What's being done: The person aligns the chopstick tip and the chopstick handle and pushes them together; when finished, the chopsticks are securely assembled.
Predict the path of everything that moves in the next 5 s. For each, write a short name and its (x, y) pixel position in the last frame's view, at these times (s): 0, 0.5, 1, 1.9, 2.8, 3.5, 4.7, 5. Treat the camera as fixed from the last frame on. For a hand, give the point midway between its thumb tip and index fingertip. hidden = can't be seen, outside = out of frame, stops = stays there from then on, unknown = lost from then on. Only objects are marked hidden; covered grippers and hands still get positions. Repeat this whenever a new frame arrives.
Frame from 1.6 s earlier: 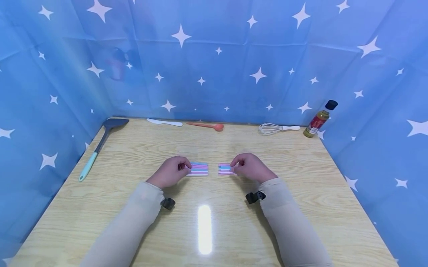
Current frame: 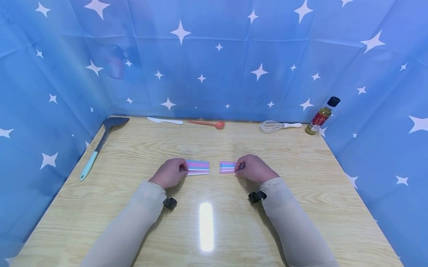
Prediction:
pink chopstick handle: (199, 172) (198, 172) (198, 172) (199, 167) (199, 162) (199, 156) (183, 150) (176, 152)
pink chopstick tip: (229, 172) (230, 172) (230, 172) (225, 166) (223, 161) (224, 155) (206, 147) (197, 148)
left hand: (191, 173) (191, 173) (192, 174) (195, 168) (196, 163) (195, 157) (180, 151) (174, 152)
right hand: (242, 174) (243, 173) (244, 175) (240, 168) (238, 161) (236, 155) (237, 150) (238, 150)

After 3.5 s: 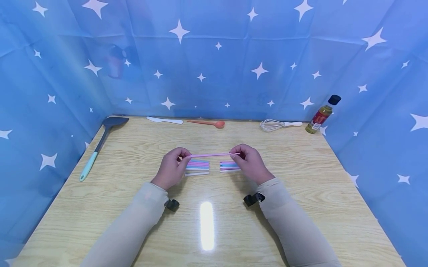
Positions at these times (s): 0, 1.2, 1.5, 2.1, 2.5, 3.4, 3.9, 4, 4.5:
pink chopstick handle: (199, 156) (182, 150) (176, 152) (173, 157) (173, 157) (180, 154) stops
pink chopstick tip: (224, 154) (206, 147) (197, 148) stops
left hand: (195, 157) (180, 151) (174, 152) (170, 160) (170, 160) (193, 168) stops
right hand: (236, 154) (238, 149) (238, 150) (242, 155) (242, 167) (243, 171) stops

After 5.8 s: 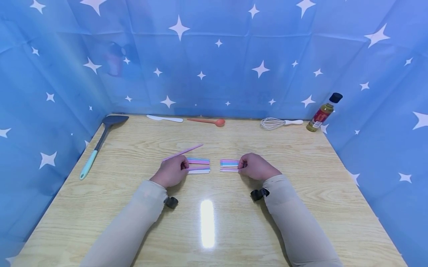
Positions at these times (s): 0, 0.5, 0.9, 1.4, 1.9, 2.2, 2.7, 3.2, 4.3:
pink chopstick handle: (199, 168) (200, 165) (201, 165) (201, 166) (201, 163) (199, 159) (199, 156) (188, 150) (173, 155)
pink chopstick tip: (230, 168) (228, 167) (226, 166) (226, 166) (224, 163) (224, 158) (224, 154) (214, 147) (193, 146)
left hand: (192, 169) (195, 166) (196, 166) (197, 166) (198, 162) (197, 159) (196, 157) (186, 151) (170, 157)
right hand: (245, 171) (243, 169) (241, 168) (241, 168) (240, 164) (238, 158) (237, 155) (236, 149) (240, 149)

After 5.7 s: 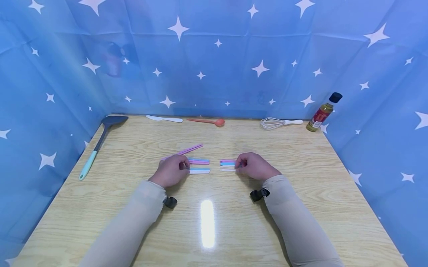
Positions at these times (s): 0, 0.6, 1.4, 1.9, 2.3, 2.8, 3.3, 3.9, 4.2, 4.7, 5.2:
white chopstick handle: (198, 173) (197, 173) (200, 168) (201, 169) (201, 167) (199, 162) (200, 163) (200, 163) (199, 159) (199, 156) (197, 155)
white chopstick tip: (229, 171) (230, 172) (224, 167) (224, 167) (224, 166) (223, 161) (224, 160) (224, 161) (223, 157) stops
left hand: (194, 170) (192, 175) (196, 170) (196, 170) (196, 169) (196, 165) (196, 165) (196, 164) (197, 160) (197, 158) (194, 156)
right hand: (242, 170) (243, 173) (239, 168) (240, 168) (240, 168) (238, 163) (239, 161) (238, 161) (236, 158) (234, 155) (234, 153)

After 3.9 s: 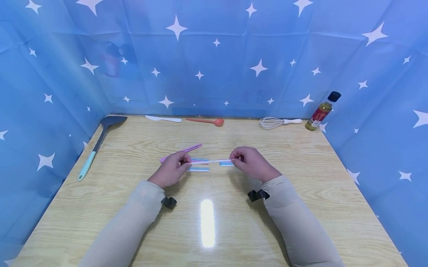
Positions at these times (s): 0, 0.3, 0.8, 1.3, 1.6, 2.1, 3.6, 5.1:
white chopstick handle: (199, 162) (198, 159) (198, 156) (196, 155) (181, 149) (171, 152) stops
white chopstick tip: (223, 160) (222, 157) (223, 154) (222, 154) (204, 145) (190, 146) stops
left hand: (195, 164) (196, 160) (195, 158) (193, 156) (177, 151) (167, 154) (195, 170) (196, 167)
right hand: (237, 161) (235, 158) (233, 155) (232, 153) (236, 149) (234, 152) (239, 167) (236, 168)

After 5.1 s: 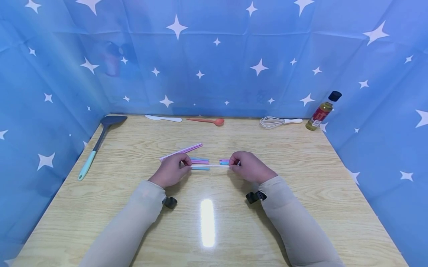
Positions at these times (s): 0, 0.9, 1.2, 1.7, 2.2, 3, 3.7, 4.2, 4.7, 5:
white chopstick handle: (199, 165) (198, 160) (197, 156) (198, 156) (194, 152) (168, 149) (171, 152) stops
white chopstick tip: (222, 165) (222, 159) (223, 154) (224, 154) (221, 151) (189, 144) stops
left hand: (196, 167) (196, 161) (195, 157) (194, 157) (190, 154) (165, 151) (167, 154) (189, 162) (194, 170) (191, 173)
right hand: (236, 168) (234, 160) (234, 156) (233, 154) (234, 151) (238, 150) (239, 151) (239, 162) (238, 166) (241, 170)

